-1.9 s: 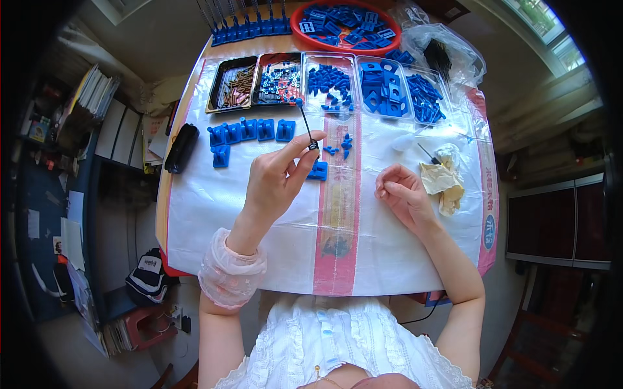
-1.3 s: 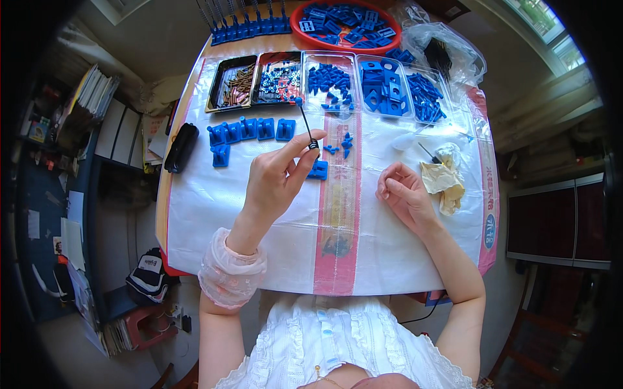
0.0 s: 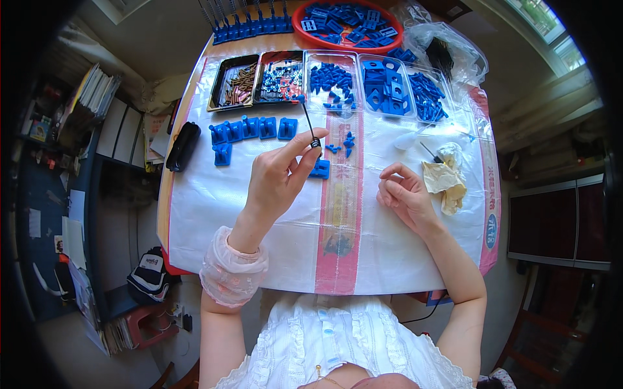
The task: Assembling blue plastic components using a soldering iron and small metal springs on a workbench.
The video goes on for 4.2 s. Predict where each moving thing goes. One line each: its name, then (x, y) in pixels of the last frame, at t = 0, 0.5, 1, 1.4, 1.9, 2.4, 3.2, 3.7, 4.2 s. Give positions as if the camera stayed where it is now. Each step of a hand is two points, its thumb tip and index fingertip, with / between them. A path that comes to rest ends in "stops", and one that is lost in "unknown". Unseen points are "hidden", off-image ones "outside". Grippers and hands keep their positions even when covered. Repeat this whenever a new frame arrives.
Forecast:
thin black rod with coil spring and blue tip: (309, 123) (312, 119) (314, 116) (311, 112) (317, 115) stops
small white glue bottle with long nozzle: (406, 141) (406, 141) (406, 141) (416, 145) (428, 155) (407, 176) (402, 179) (403, 182) (403, 184)
right hand: (388, 184)/(385, 180) (445, 153)/(451, 147) (404, 150)/(416, 136) (406, 149)/(414, 141) (438, 154)/(428, 146) (414, 171)/(414, 173) (400, 175)/(407, 178) (399, 178)/(406, 180) (396, 180)/(405, 183)

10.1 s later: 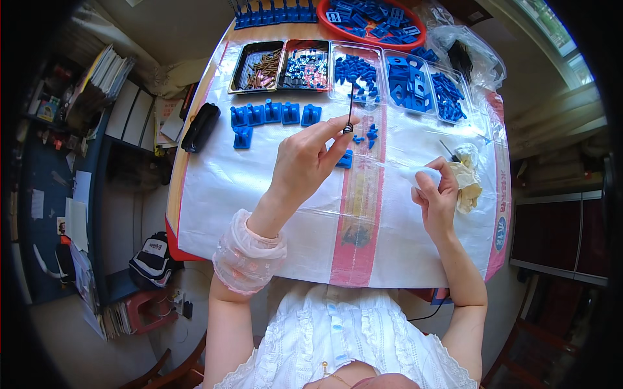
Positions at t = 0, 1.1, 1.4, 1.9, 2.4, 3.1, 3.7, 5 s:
small white glue bottle with long nozzle: (424, 176) (423, 174) (424, 175) (424, 174) (424, 175) (420, 178) (418, 178) (452, 148)
right hand: (418, 172)/(426, 177) (417, 170)/(425, 174) (417, 170)/(426, 174) (418, 171)/(425, 174) (419, 171)/(426, 175) (420, 175)/(425, 176) (415, 177)/(422, 179) (456, 156)/(454, 143)

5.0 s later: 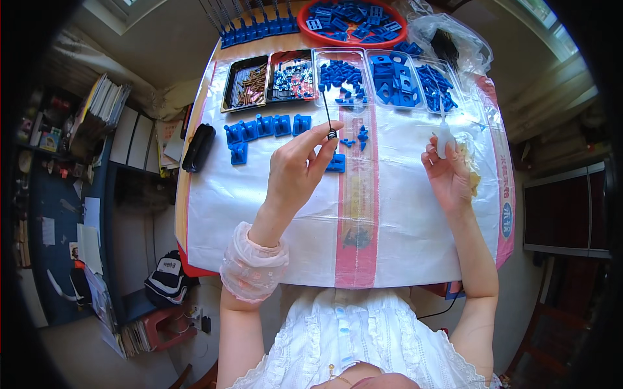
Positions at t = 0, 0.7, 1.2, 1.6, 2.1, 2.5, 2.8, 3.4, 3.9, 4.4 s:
small white glue bottle with long nozzle: (445, 139) (430, 148) (428, 151) (426, 151) (425, 152) (428, 149) (437, 142) (432, 159) (455, 150) (428, 132)
right hand: (450, 147)/(446, 134) (425, 153)/(429, 140) (419, 157)/(426, 142) (420, 155)/(425, 141) (419, 157)/(423, 143) (423, 153)/(420, 140) (445, 140)/(431, 131) (436, 144)/(432, 150) (456, 135)/(453, 140) (427, 115)/(425, 123)

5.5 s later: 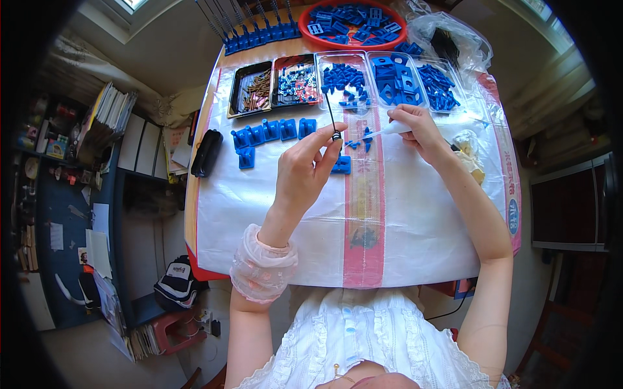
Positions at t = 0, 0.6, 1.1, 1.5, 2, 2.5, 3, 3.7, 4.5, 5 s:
small white glue bottle with long nozzle: (395, 127) (406, 118) (434, 102) (435, 96) (427, 104) (409, 115) (399, 122) (413, 111) (420, 110) (432, 103)
right hand: (389, 109)/(390, 118) (404, 100)/(402, 109) (438, 90)/(430, 98) (445, 87)/(426, 95) (433, 91)/(428, 103) (414, 101)/(420, 115) (403, 108)/(410, 122) (421, 100)/(410, 109) (430, 102)/(414, 104) (441, 95)/(426, 95)

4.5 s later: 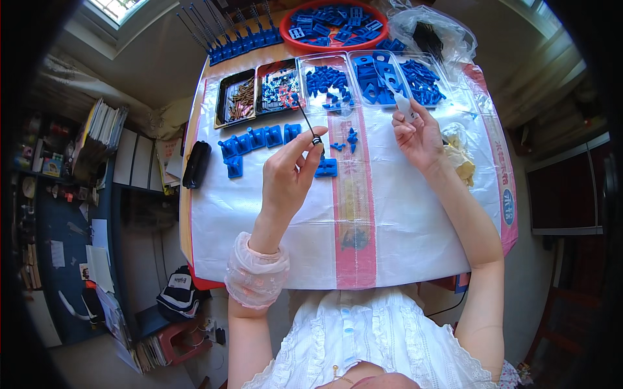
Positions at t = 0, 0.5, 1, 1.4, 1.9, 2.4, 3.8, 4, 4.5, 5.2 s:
small white glue bottle with long nozzle: (404, 107) (416, 100) (420, 96) (410, 109) (394, 123) (396, 125) (422, 144) (421, 145) (428, 145) (406, 155)
right hand: (414, 98)/(398, 102) (424, 90)/(409, 92) (430, 85)/(419, 88) (417, 102)/(406, 94) (395, 125)/(396, 115) (394, 133)/(398, 120) (416, 142)/(412, 135) (426, 137)/(414, 137) (432, 136)/(420, 142) (397, 160)/(399, 148)

